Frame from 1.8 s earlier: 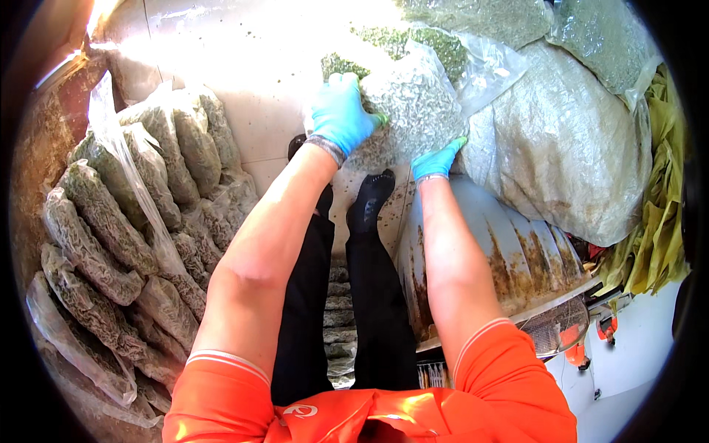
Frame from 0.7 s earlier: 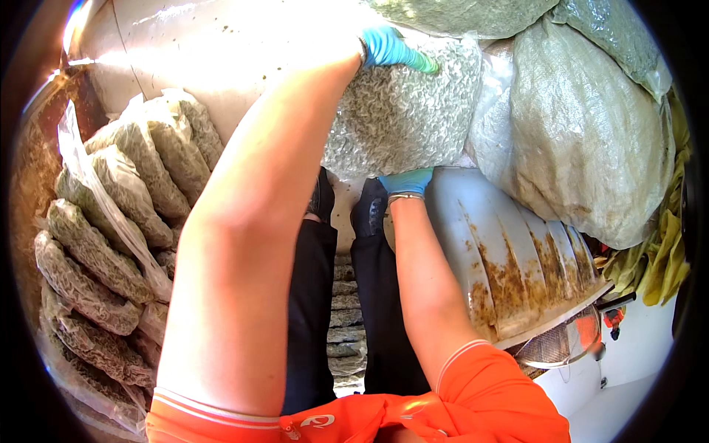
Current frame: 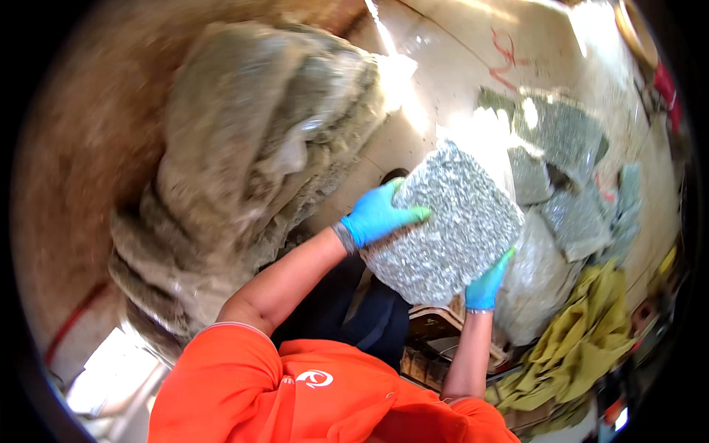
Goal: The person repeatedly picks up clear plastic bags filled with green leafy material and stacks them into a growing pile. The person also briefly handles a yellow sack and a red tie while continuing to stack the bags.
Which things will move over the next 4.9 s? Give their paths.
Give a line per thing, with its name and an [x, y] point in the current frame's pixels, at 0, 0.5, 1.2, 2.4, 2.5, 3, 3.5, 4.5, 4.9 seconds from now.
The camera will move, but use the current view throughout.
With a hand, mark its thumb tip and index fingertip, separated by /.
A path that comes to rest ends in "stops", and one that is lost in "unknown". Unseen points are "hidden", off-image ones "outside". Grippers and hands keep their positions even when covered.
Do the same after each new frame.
clear bag of green leaves: [445, 225] [266, 195] [180, 142] hidden hidden hidden hidden hidden hidden
clear bag of green leaves: [559, 131] [559, 131] [559, 131] [559, 131] [559, 131] [555, 116] [559, 139] [575, 130] [575, 130]
clear bag of green leaves: [530, 177] [530, 177] [530, 177] [530, 177] [530, 177] [530, 177] [530, 177] [515, 151] [533, 157]
left hand: [426, 214]/[417, 192] [260, 219]/[278, 199] [213, 197]/[177, 171] [579, 116]/[577, 92] [571, 99]/[570, 79] [545, 88]/[545, 86] [576, 131]/[578, 131] [536, 159]/[532, 155] [562, 147]/[555, 144]
right hand: [509, 248]/[492, 231] [375, 131]/[386, 115] [227, 108]/[253, 69] [564, 200]/[557, 197] [556, 174]/[548, 176] [556, 134]/[548, 149] [556, 165]/[545, 163] [501, 175]/[495, 162] [515, 184]/[495, 170]

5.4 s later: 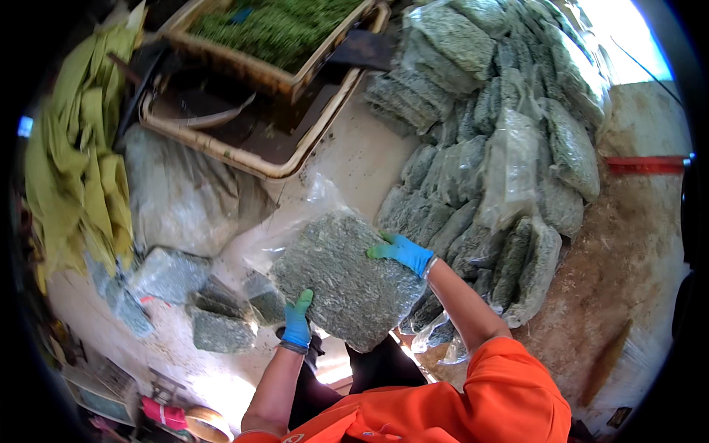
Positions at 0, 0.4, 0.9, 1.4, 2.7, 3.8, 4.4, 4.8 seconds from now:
clear bag of green leaves: [341, 277] [391, 207] [446, 79] outside [467, 1] [469, 39] stops
clear bag of green leaves: hidden [569, 72] [569, 72] [569, 72] [569, 72] [569, 72] [554, 93] [561, 95]
clear bag of green leaves: hidden [565, 30] [565, 30] [565, 30] [559, 19] hidden [572, 1] [572, 1]
left hand: [307, 296]/[300, 282] [357, 229]/[341, 198] [418, 56]/[407, 59] outside outside [458, 39]/[453, 49] [467, 57]/[445, 80] [568, 68]/[555, 70]
right hand: [369, 257]/[370, 241] [469, 197]/[451, 176] [493, 54]/[478, 61] outside [537, 9]/[543, 4] [590, 34]/[590, 25] [596, 103]/[606, 114] [596, 107]/[598, 116]

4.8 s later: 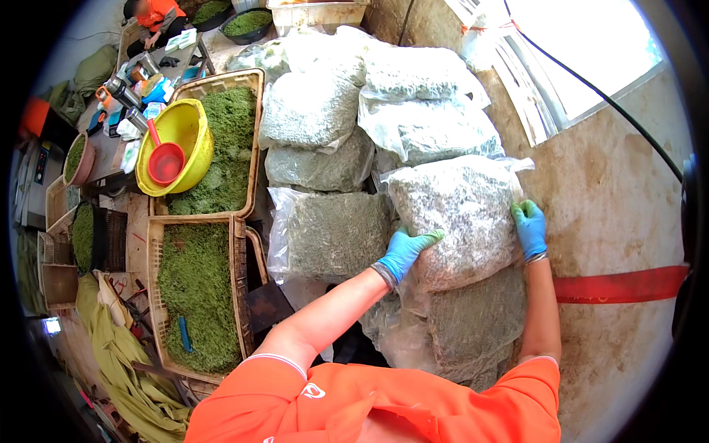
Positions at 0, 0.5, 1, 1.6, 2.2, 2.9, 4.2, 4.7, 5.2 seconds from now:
clear bag of green leaves: [456, 219] [448, 236] [382, 244] [319, 210] hidden hidden hidden hidden hidden
clear bag of green leaves: [434, 130] [434, 130] [434, 130] [434, 130] [434, 130] [434, 130] [431, 120] [428, 50] [294, 86]
left hand: [439, 235]/[431, 223] [413, 250]/[414, 237] [324, 255]/[331, 246] [264, 232]/[271, 219] [305, 46]/[301, 67] [309, 354]/[306, 342] [239, 401]/[241, 403] [244, 389]/[244, 392] [245, 392]/[248, 392]
right hand: [510, 206]/[516, 211] [516, 204]/[521, 201] [455, 217]/[467, 193] [395, 161]/[411, 122] [456, 222]/[462, 196] [402, 306]/[406, 283] [410, 139]/[411, 127] [464, 15]/[471, 21] [302, 2]/[308, 4]

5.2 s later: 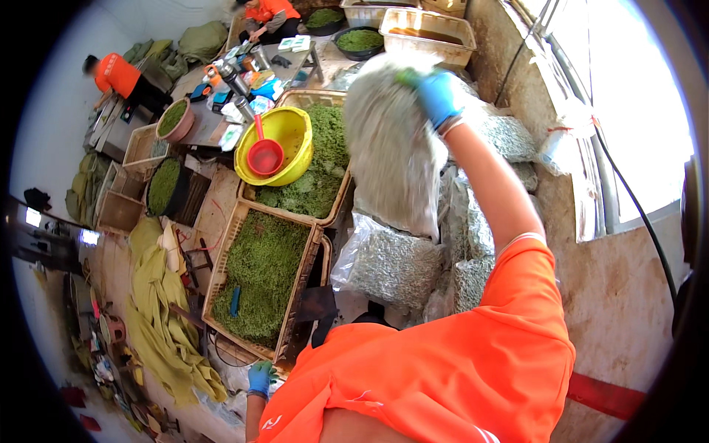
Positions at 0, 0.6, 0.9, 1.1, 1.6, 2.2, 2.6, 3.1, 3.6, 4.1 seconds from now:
clear bag of green leaves: hidden hidden hidden hidden [281, 427] [281, 427] [281, 427] [281, 427] [286, 422] [297, 428]
clear bag of green leaves: [393, 144] [395, 154] [390, 162] stops
left hand: [268, 360]/[271, 361] [275, 367]/[278, 369] [282, 373]/[283, 374] [283, 387]/[287, 389] [324, 442]/outside outside outside outside [274, 430]/[279, 425] [293, 433]/[293, 429]
right hand: [409, 77]/[415, 76] [414, 164]/[412, 170] [363, 275]/[367, 274] [351, 342]/[358, 335] [337, 391]/[341, 383] [300, 407]/[294, 393] [313, 440]/[312, 428] [296, 441]/[297, 423] [288, 422]/[289, 404] [309, 428]/[314, 419]

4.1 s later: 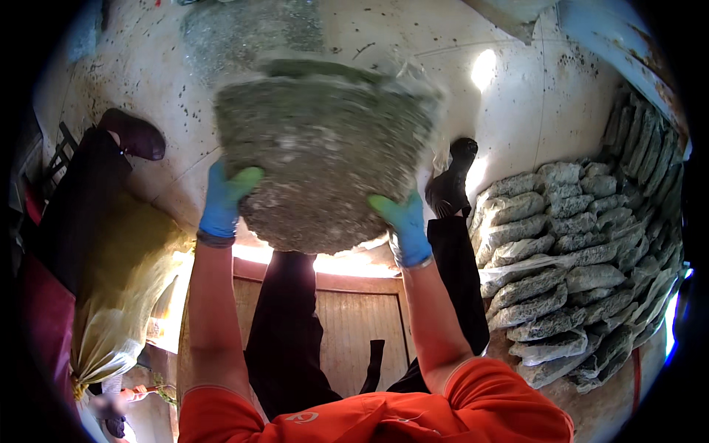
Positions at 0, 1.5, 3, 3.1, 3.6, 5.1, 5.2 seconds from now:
clear bag of green leaves: [319, 161] [430, 236] hidden hidden hidden hidden hidden
left hand: [257, 169]/[252, 141] [359, 124]/[376, 124] unknown
right hand: [377, 194]/[393, 158] [445, 208]/[432, 191] unknown

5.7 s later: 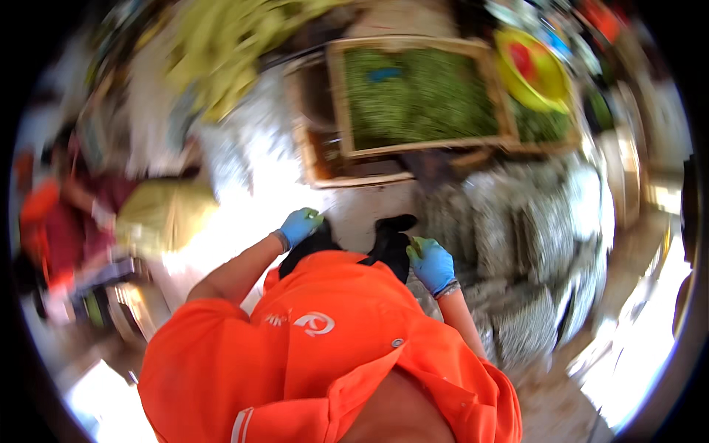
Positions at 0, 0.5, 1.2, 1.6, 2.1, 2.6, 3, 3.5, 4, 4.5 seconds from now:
blue utility knife: [384, 74] [384, 74] [384, 74] [384, 74] [384, 74] [283, 118] [205, 168] [140, 225] [147, 235] [141, 237]
left hand: [318, 221]/[316, 221] [232, 279]/[235, 282] [180, 256]/[182, 256] [164, 233]/[168, 235] [179, 271]/[181, 277] [171, 276]/[176, 284] [157, 262]/[157, 265] [126, 222]/[125, 224] [123, 219]/[123, 223] [122, 226]/[126, 229]
right hand: [408, 248]/[413, 238] [319, 210]/[323, 195] [216, 216]/[223, 202] [272, 139]/[285, 140] [381, 70]/[392, 82] [407, 77]/[412, 83] [296, 68]/[299, 67] [152, 229]/[158, 230] [159, 240]/[165, 239] [152, 243]/[159, 241]

